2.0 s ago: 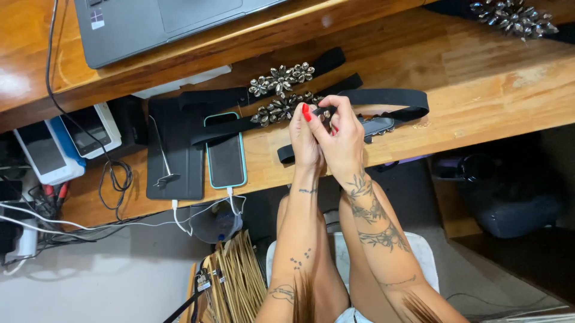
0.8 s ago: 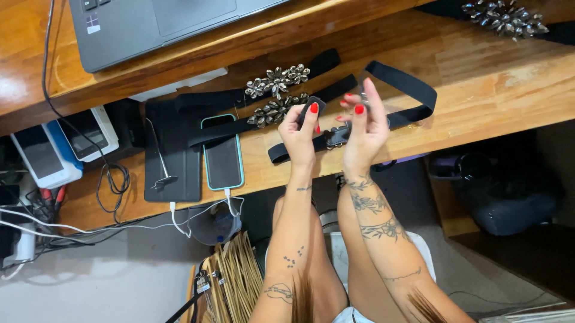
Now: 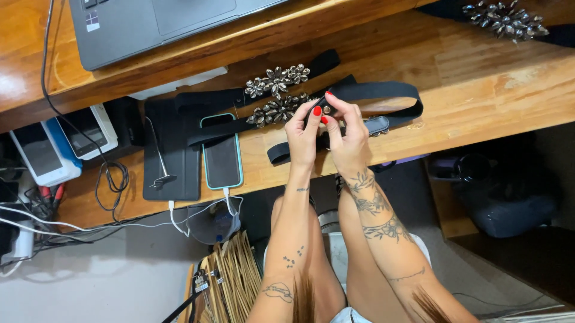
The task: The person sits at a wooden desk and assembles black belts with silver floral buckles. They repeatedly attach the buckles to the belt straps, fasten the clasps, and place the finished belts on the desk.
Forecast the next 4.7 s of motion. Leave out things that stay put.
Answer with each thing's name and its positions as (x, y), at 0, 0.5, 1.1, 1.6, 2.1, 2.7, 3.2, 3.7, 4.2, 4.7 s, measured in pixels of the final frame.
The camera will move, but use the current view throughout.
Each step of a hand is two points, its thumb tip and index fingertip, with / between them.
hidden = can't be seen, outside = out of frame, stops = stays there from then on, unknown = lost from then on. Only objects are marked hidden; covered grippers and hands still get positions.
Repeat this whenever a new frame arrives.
black belt with bright silver flower buckle: (374, 126) (373, 124) (373, 120) (380, 119) (379, 118) (376, 119) (374, 119) (374, 118) (377, 117) (347, 124)
left hand: (319, 107)/(324, 97) (320, 104)/(326, 106) (327, 115)/(324, 113) (336, 109)/(336, 105) (334, 111)/(333, 108) (328, 110)/(328, 111) (327, 113)/(326, 112) (328, 110)/(324, 109) (336, 112)/(331, 116) (341, 111)/(337, 105)
right hand: (325, 114)/(329, 94) (329, 106)/(346, 79) (335, 108)/(347, 93) (351, 104)/(366, 87) (344, 101)/(358, 89) (342, 102)/(364, 77) (339, 100)/(355, 83) (336, 101)/(366, 74) (343, 100)/(356, 80) (373, 92)/(376, 82)

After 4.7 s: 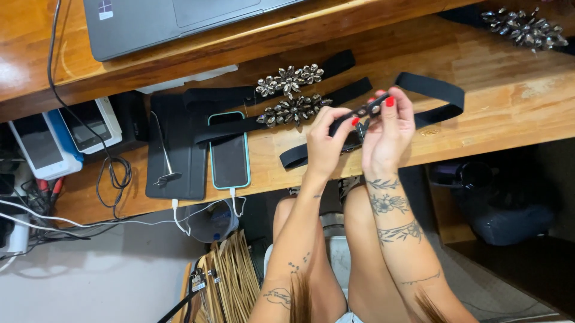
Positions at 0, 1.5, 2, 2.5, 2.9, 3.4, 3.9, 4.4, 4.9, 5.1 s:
black belt with bright silver flower buckle: (361, 132) (351, 138) (394, 126) (391, 128) (377, 133) (359, 153) (336, 131) (315, 132) (313, 137) (313, 137)
left hand: (356, 118)/(352, 112) (347, 117)/(349, 110) (344, 115)/(345, 109) (349, 117)/(347, 116) (363, 140)/(358, 139) (190, 163)/(216, 158) (183, 176)/(207, 142) (196, 161)/(201, 152) (212, 214)/(211, 203) (278, 209)/(284, 203)
right hand: (390, 100)/(393, 90) (353, 107)/(355, 98) (357, 106)/(375, 91) (367, 108)/(368, 87) (371, 102)/(376, 92) (479, 141)/(456, 125) (425, 114)/(399, 100) (380, 113)/(367, 108) (512, 109)/(502, 96) (516, 79)/(549, 41)

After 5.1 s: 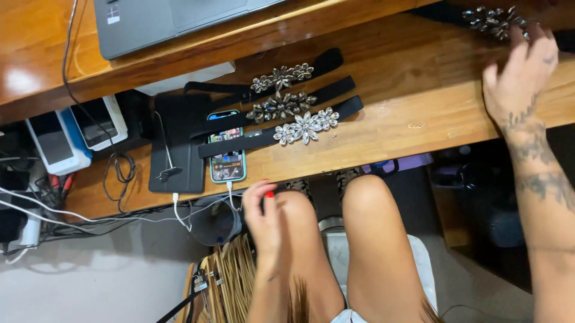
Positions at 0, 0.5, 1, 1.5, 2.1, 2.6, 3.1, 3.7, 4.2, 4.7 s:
black belt with dark jeweled buckle: (496, 22) (483, 21) (476, 68) (380, 168) (349, 134) (350, 133) (346, 131) (374, 116) (376, 112) (368, 115)
left hand: (268, 194)/(275, 188) (342, 189)/(349, 185) (345, 200)/(352, 196) (378, 201)/(371, 189) (295, 167)/(289, 152) (341, 154)/(334, 141) (342, 132)/(336, 143) (325, 110)/(340, 108) (330, 109)/(345, 106) (331, 120)/(324, 132)
right hand: (493, 67)/(518, 28) (477, 30)/(492, 8) (475, 82)/(485, 66) (387, 176)/(393, 173) (356, 141)/(364, 126) (358, 125)/(362, 110) (348, 93)/(345, 102) (323, 109)/(330, 106) (346, 98)/(333, 108) (318, 111)/(313, 99)

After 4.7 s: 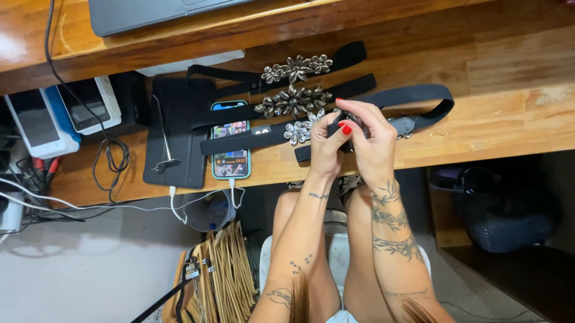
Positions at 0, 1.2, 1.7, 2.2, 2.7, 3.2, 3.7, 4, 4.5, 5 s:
black belt with dark jeweled buckle: (398, 126) (399, 123) (376, 126) (376, 134) (373, 131) (381, 128) (379, 131) (399, 124) stops
left hand: (353, 125)/(342, 136) (362, 131)/(352, 140) (357, 124)/(350, 143) (357, 120)/(355, 120) (354, 116)/(358, 113) (345, 115)/(356, 113) (352, 119)/(357, 113) (347, 116)/(353, 113) (353, 126)/(357, 124) (340, 124)/(346, 122)
right hand: (343, 117)/(338, 102) (366, 112)/(346, 110) (406, 105)/(384, 97) (399, 105)/(404, 93) (398, 136)/(390, 98) (363, 112)/(367, 103) (359, 114)/(360, 104) (358, 110)/(369, 85) (371, 116)/(387, 102) (352, 116)/(386, 87)

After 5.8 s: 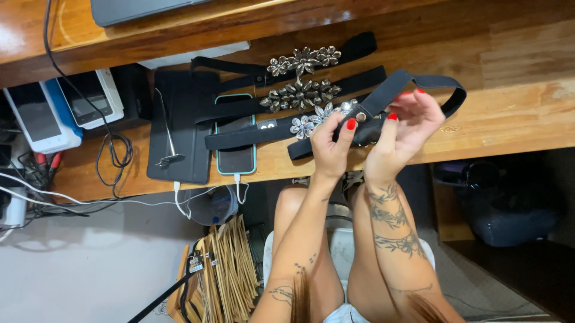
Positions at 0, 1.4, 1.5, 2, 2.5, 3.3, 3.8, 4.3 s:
black belt with bright silver flower buckle: (314, 120) (314, 120) (314, 120) (314, 120) (314, 120) (314, 120) (330, 114) (396, 115)
black belt with dark jeweled buckle: (374, 128) (494, 110) (502, 77) (520, 32) (573, 35) hidden hidden (532, 3)
left hand: (352, 121)/(352, 132) (365, 51)/(374, 45) (374, 28)/(379, 16) outside outside (225, 138)/(208, 130) (243, 154)/(236, 156) (284, 148)/(286, 141)
right hand: (393, 111)/(424, 93) outside outside outside unknown

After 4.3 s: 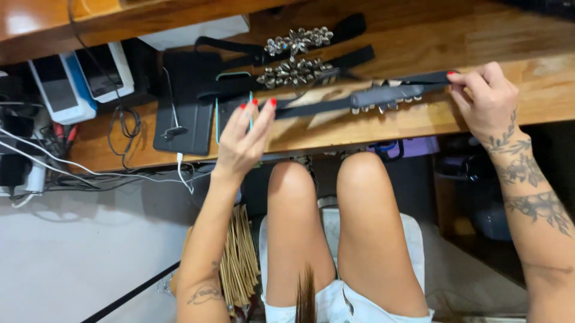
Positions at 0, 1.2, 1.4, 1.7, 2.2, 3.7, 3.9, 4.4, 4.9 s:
black belt with bright silver flower buckle: (382, 96) (394, 87) (380, 87) (391, 85) (392, 88) (368, 97) (362, 100) (392, 88) (397, 87)
left hand: (270, 118)/(271, 111) (324, 67)/(325, 86) (314, 67)/(333, 87) (325, 78)/(338, 94) (343, 74)/(349, 95) (345, 74)/(345, 78) (333, 72)/(334, 76) (333, 72)/(334, 76) (349, 77)/(352, 72)
right hand: (453, 78)/(455, 80) (323, 87)/(329, 64) (322, 85)/(332, 62) (321, 79)/(340, 67) (355, 71)/(348, 71) (398, 69)/(390, 62) (407, 75)/(391, 60) (353, 78)/(367, 63) (361, 77)/(368, 67)

